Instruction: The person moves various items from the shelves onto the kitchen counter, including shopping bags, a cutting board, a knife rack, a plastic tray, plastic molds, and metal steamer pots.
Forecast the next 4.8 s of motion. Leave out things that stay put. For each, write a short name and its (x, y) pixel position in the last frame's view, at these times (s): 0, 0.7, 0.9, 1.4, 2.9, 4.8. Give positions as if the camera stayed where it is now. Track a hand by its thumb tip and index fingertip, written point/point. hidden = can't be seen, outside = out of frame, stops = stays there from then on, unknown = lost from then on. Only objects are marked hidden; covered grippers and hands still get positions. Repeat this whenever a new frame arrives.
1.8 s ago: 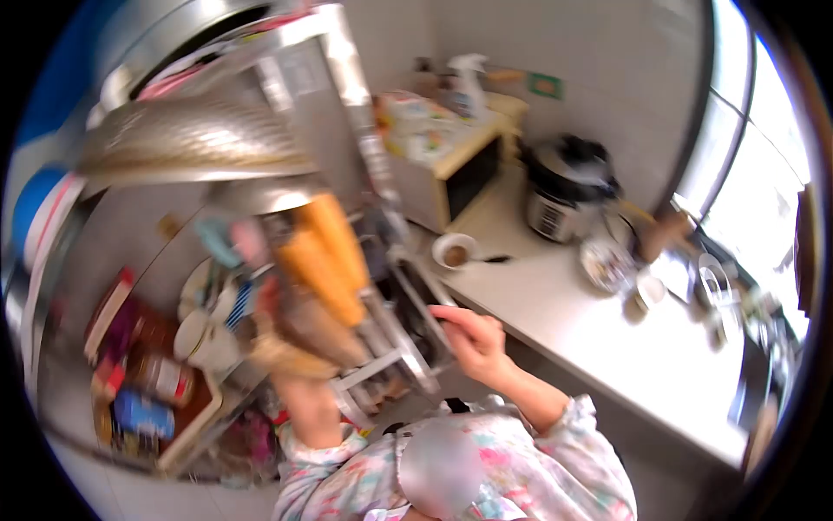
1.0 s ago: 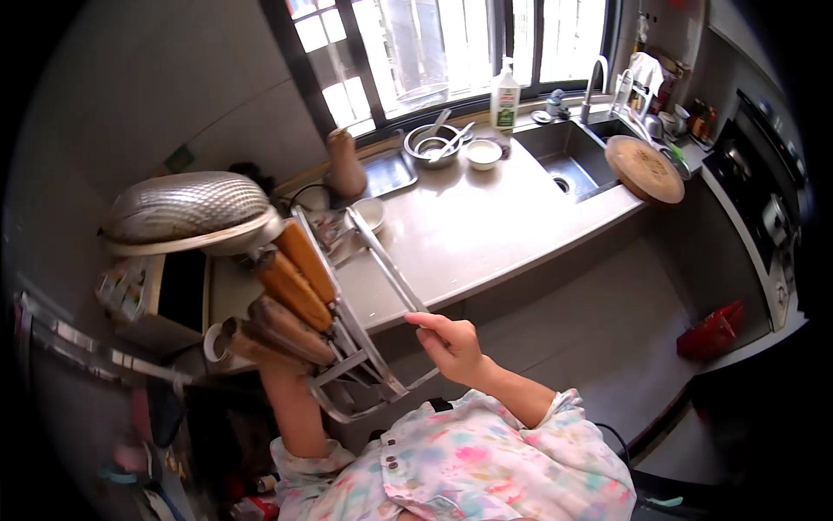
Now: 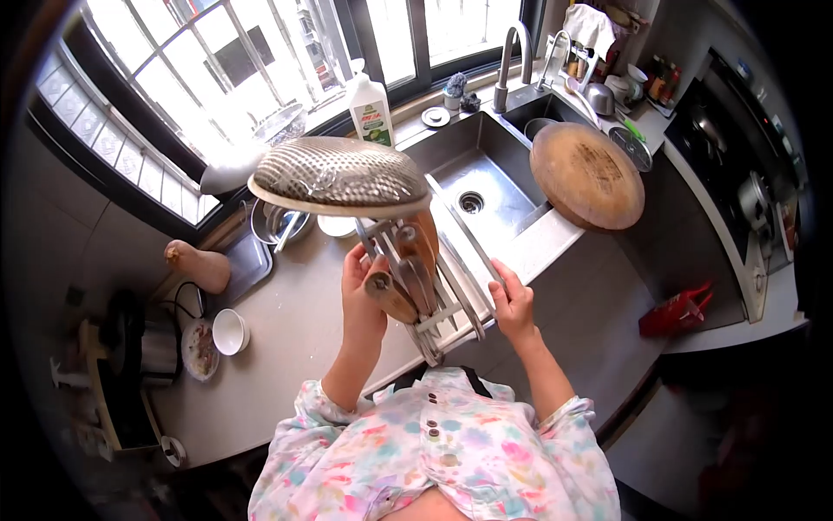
metal knife rack with knives and strainer: (410, 260) (477, 195) (477, 162) (459, 137) (467, 177) (467, 177)
left hand: (380, 255)/(374, 239) (441, 178)/(432, 159) (441, 142)/(430, 135) (436, 124)/(431, 124) (490, 189)/(470, 192) (736, 376)/(734, 382)
right hand: (492, 279)/(496, 257) (542, 196)/(538, 183) (531, 161)/(528, 152) (503, 136)/(501, 132) (668, 236)/(672, 225) (652, 401)/(647, 407)

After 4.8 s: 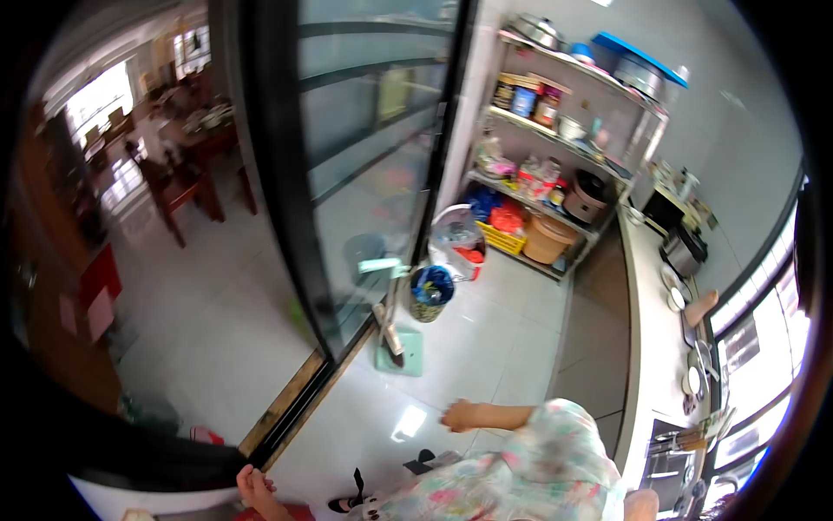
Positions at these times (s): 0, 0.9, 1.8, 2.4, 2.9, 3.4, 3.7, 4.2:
blue plastic tray: (640, 57) (640, 57) (640, 57) (617, 50) (614, 48) (587, 37) (583, 49) (582, 85)
left hand: (255, 478)/(251, 468) (530, 173)/(527, 169) (593, 49)/(587, 43) (618, 48)/(618, 38) (622, 45)/(622, 44) (604, 28)/(595, 25) (581, 31)/(575, 26) (568, 105)/(560, 104)
right hand: (448, 432)/(448, 425) (591, 219)/(588, 211) (648, 104)/(648, 104) (660, 90)/(662, 92) (648, 93)/(653, 88) (650, 95)/(654, 84) (647, 92)/(654, 89) (595, 93)/(596, 85)

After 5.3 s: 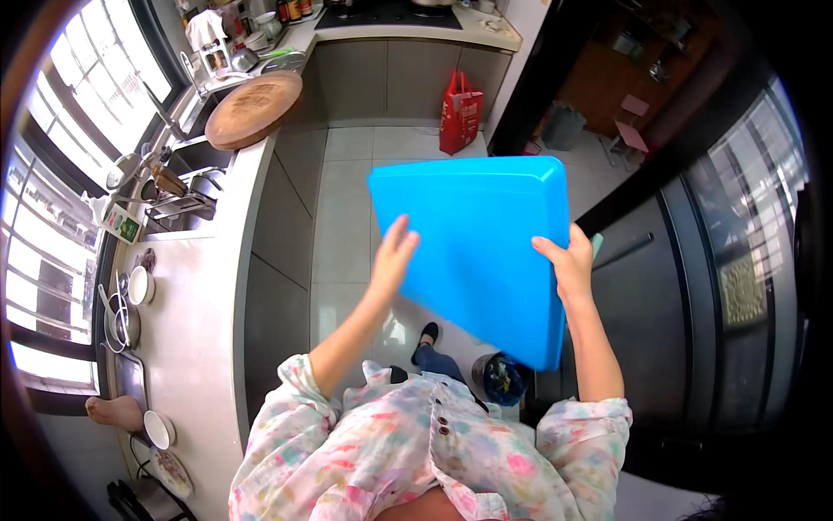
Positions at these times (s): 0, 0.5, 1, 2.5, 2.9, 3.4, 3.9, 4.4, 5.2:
blue plastic tray: (475, 247) (486, 159) (475, 102) (408, 89) (420, 111) stops
left hand: (417, 233)/(409, 217) (496, 174)/(478, 148) (465, 103)/(451, 82) (382, 74)/(381, 75) (397, 71)/(393, 65) (453, 122)/(460, 121) (458, 245)/(466, 252) (526, 457)/(527, 460) unknown
right hand: (539, 237)/(544, 230) (546, 146)/(548, 141) (481, 85)/(490, 85) (439, 69)/(439, 67) (455, 114)/(459, 116) (435, 165)/(440, 170) (430, 269)/(426, 275) (417, 453)/(410, 454) unknown

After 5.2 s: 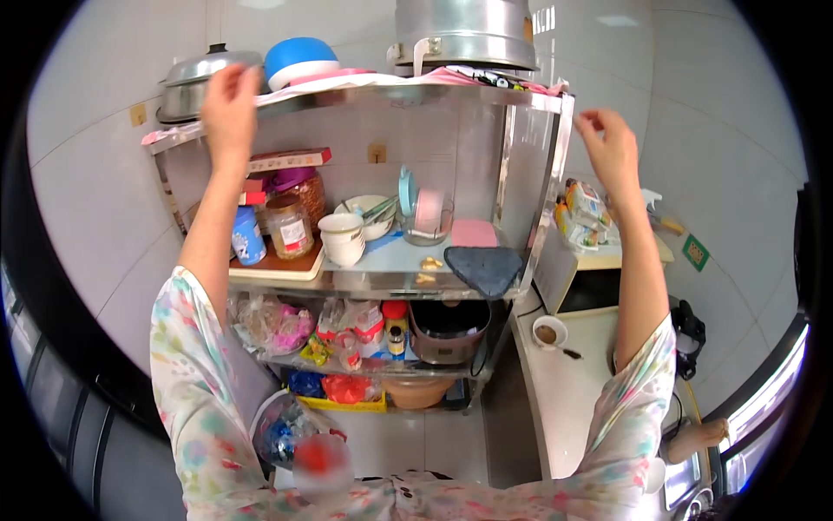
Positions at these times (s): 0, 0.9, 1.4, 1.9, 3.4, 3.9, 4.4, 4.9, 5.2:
large aluminium steamer pot: (465, 33) (462, 24) (473, 16) (378, 10) hidden outside hidden hidden hidden
left hand: (254, 73)/(246, 70) (421, 52)/(422, 16) (423, 21)/outside outside outside outside unknown
right hand: (579, 120)/(585, 117) (525, 51)/(519, 18) (529, 10)/outside (510, 60)/(509, 47) (506, 51)/(517, 49) (316, 92)/(324, 72) unknown

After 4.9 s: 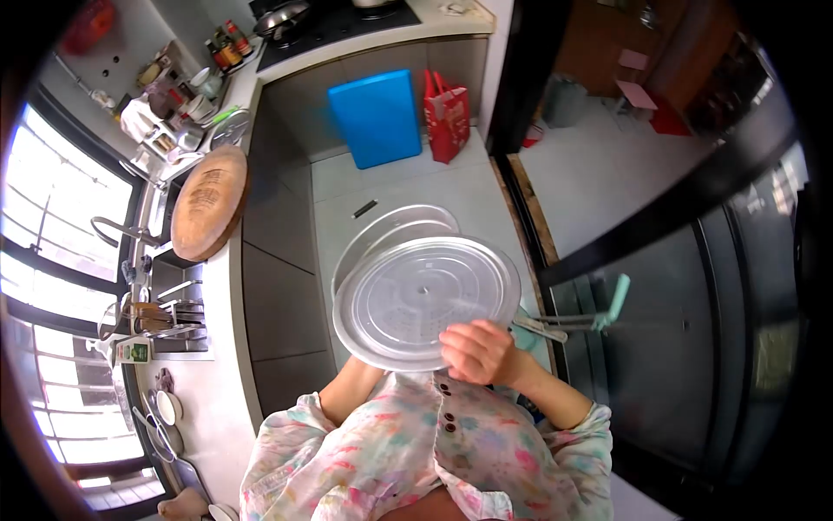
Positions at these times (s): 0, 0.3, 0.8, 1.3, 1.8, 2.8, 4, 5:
large aluminium steamer pot: (394, 241) (398, 198) (375, 148) (368, 152) (380, 151) (405, 160) hidden hidden
round perforated steamer plates: (426, 302) (402, 220) (368, 147) (366, 150) (379, 152) (404, 161) hidden hidden
left hand: (403, 301)/(408, 303) (395, 253)/(399, 256) (350, 185)/(353, 188) (364, 178)/(363, 180) (385, 175)/(386, 180) (370, 188)/(371, 192) (375, 287)/(382, 286) outside
right hand: (448, 360)/(452, 348) (434, 264)/(428, 254) (388, 180)/(379, 168) (388, 162)/(377, 154) (403, 159)/(392, 155) (394, 183)/(397, 170) (369, 240)/(367, 245) outside

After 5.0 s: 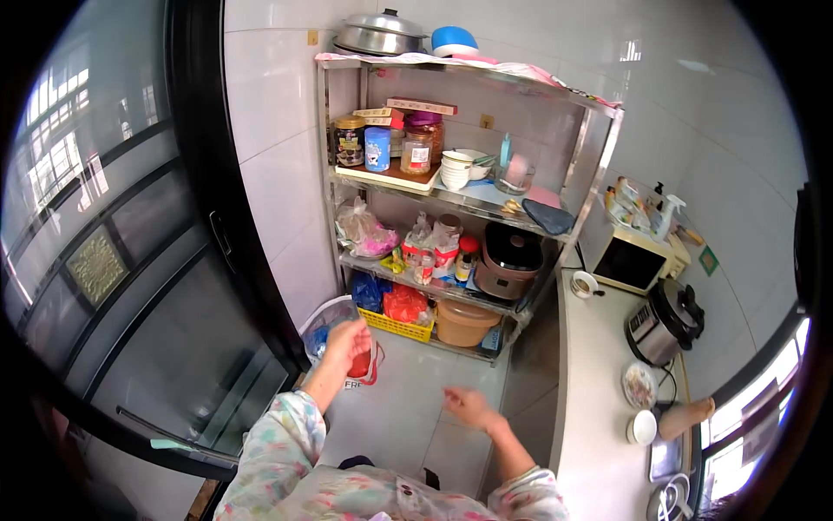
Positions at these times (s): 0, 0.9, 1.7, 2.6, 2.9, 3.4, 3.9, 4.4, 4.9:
stack of blue and white plastic bowls and molds: (454, 42) (454, 42) (460, 45) (456, 41) (456, 44) (459, 36) (460, 36) (456, 42) (471, 64)
left hand: (361, 319)/(363, 327) (427, 47)/(425, 39) (465, 40)/(448, 30) (446, 31)/(441, 32) (464, 31)/(450, 24) (459, 47)/(460, 22) (459, 38)/(455, 18) (466, 30)/(452, 5) (431, 49)/(422, 39)
right hand: (444, 404)/(446, 390) (479, 55)/(480, 52) (480, 64)/(478, 56) (465, 40)/(461, 31) (468, 51)/(466, 34) (470, 41)/(471, 35) (473, 39)/(473, 32) (473, 17)/(480, 5) (465, 48)/(476, 42)

